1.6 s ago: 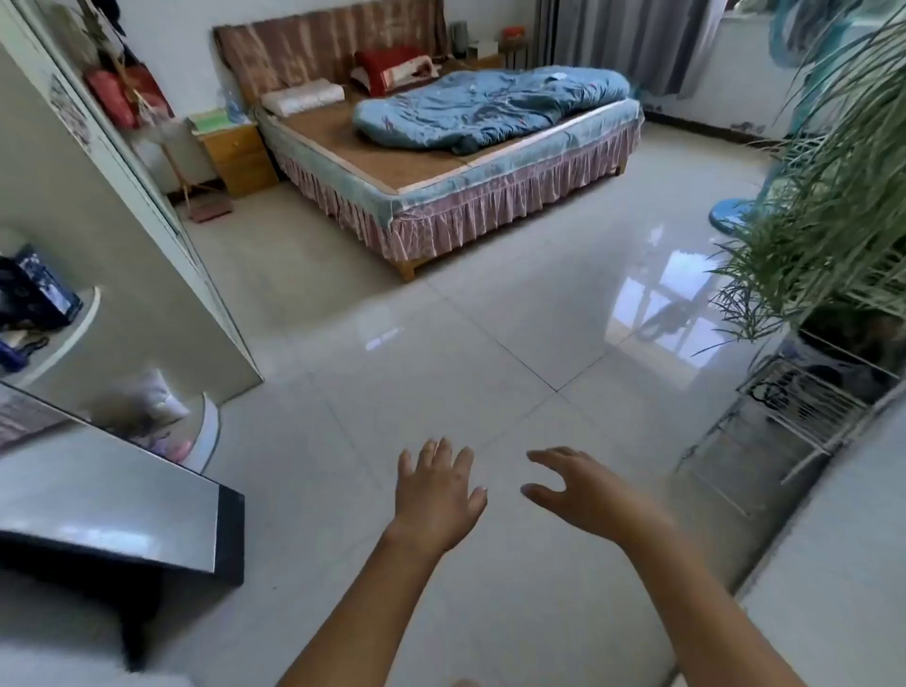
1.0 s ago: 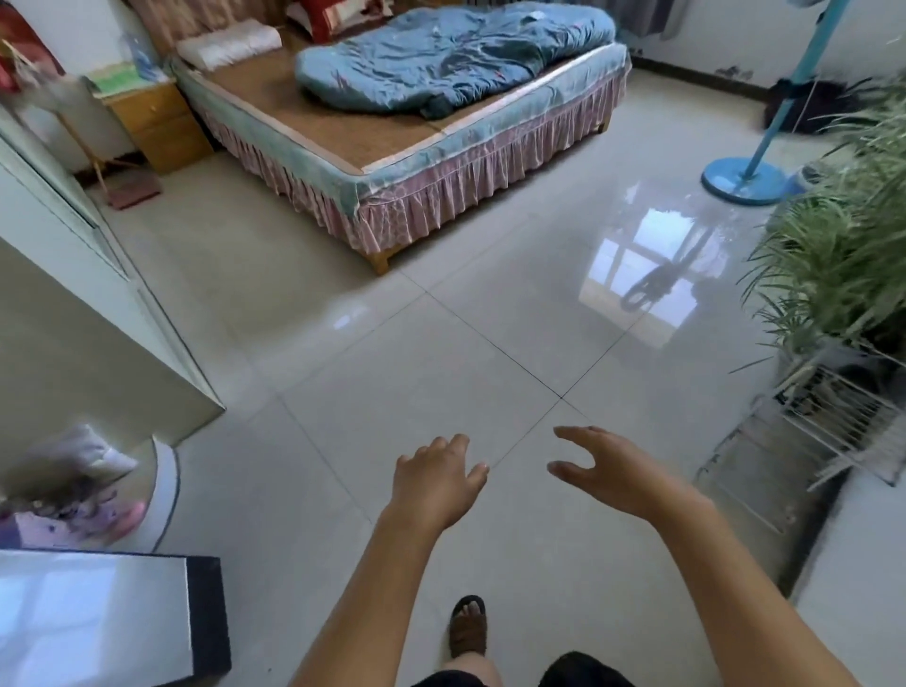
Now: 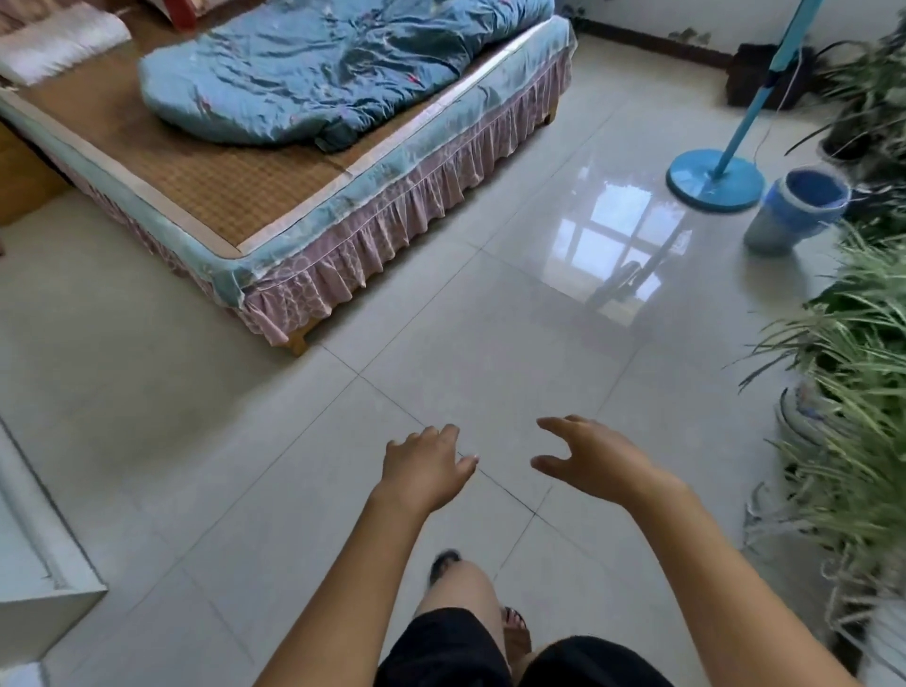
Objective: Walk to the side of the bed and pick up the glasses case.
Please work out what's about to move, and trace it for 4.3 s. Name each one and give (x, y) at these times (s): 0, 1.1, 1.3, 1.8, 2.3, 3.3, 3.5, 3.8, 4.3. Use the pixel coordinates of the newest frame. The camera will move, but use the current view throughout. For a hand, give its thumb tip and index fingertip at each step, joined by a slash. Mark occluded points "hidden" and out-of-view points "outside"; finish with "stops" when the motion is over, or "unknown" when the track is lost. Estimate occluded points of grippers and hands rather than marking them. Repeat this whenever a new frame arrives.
floral glasses case: outside outside outside outside outside outside (452, 7) (451, 3) outside
left hand: (474, 450)/(452, 430) (498, 109)/(485, 116) (504, 79)/(491, 88) (499, 13)/(489, 24) outside outside (464, 3)/outside outside outside
right hand: (532, 455)/(539, 414) (535, 100)/(540, 100) (539, 68)/(543, 70) (527, 6)/(531, 9) outside outside outside outside outside

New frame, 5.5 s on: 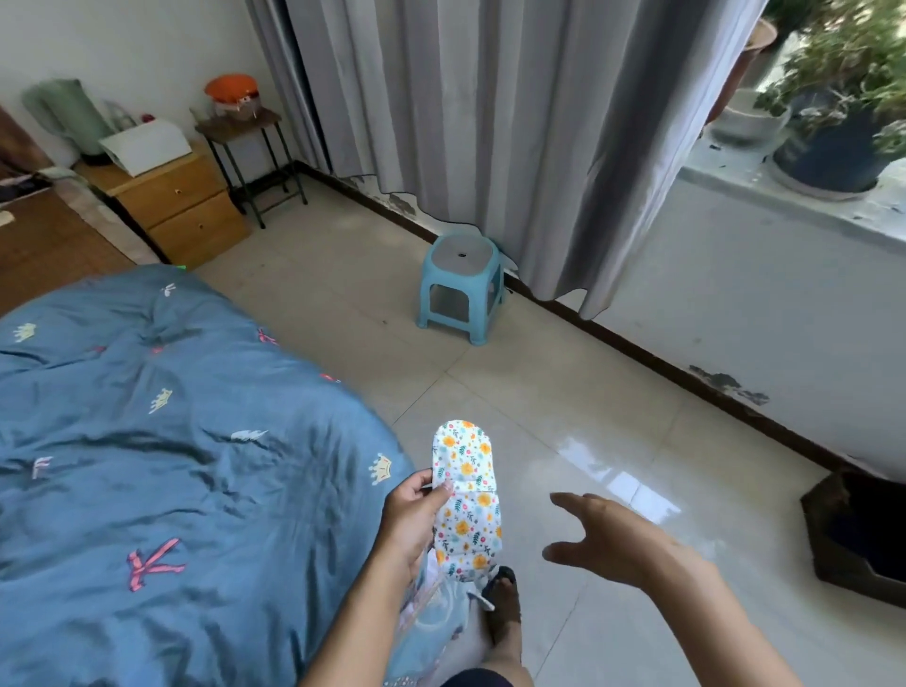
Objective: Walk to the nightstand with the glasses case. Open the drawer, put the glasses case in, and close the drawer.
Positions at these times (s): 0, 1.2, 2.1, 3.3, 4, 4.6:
floral glasses case: (466, 499) (311, 216) (181, 135) (98, 89) (121, 113) (127, 125)
left hand: (449, 484)/(453, 474) (293, 205)/(294, 203) (163, 124)/(164, 123) (85, 81)/(85, 79) (110, 106)/(110, 108) (122, 123)/(120, 124)
right hand: (540, 534)/(547, 477) (346, 190)/(340, 184) (208, 109)/(208, 110) (114, 76)/(114, 77) (114, 104)/(113, 109) (125, 117)/(131, 120)

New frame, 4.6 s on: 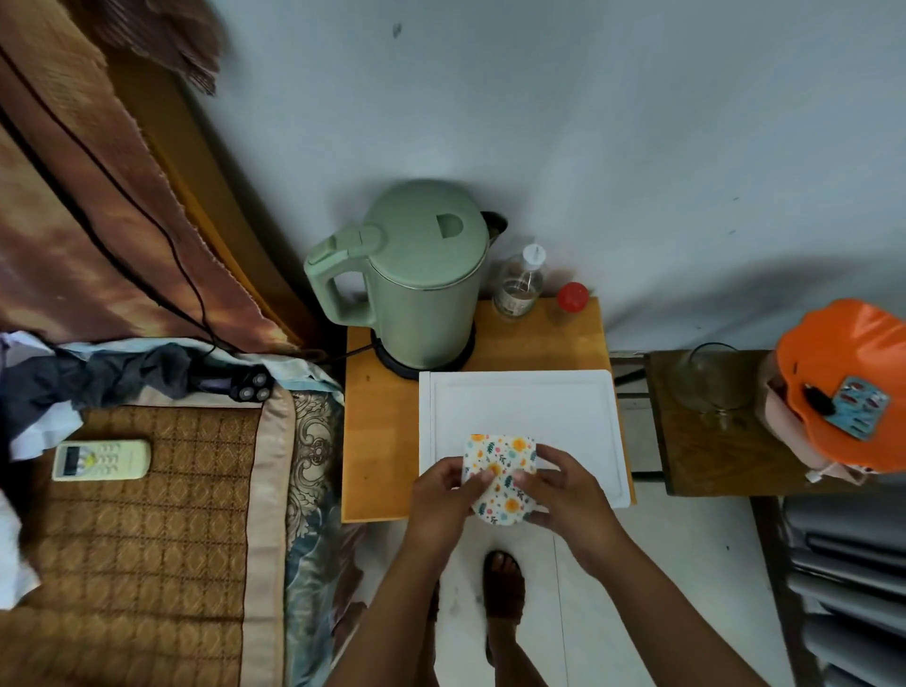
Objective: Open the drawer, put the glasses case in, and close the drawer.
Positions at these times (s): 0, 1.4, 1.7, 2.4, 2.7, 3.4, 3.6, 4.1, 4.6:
floral glasses case: (500, 477) (503, 439) (504, 439) (502, 440) (457, 446) (368, 453) (369, 449) (357, 455) (357, 455)
clear plastic drawer: hidden (419, 446) (413, 444) (376, 451) (367, 449) (367, 449) (367, 449) (372, 450) (398, 446)
left hand: (491, 470)/(486, 464) (426, 437)/(429, 426) (427, 441)/(417, 419) (354, 445)/(322, 430) (419, 451)/(422, 449) (366, 454)/(338, 434) (383, 467)/(333, 431) (348, 454)/(324, 435) (380, 430)/(400, 433)
right hand: (511, 473)/(523, 449) (475, 500)/(486, 443) (476, 509)/(488, 445) (479, 506)/(486, 445) (441, 510)/(440, 449) (461, 522)/(475, 448) (461, 525)/(475, 449) (468, 527)/(474, 451) (472, 523)/(472, 449)

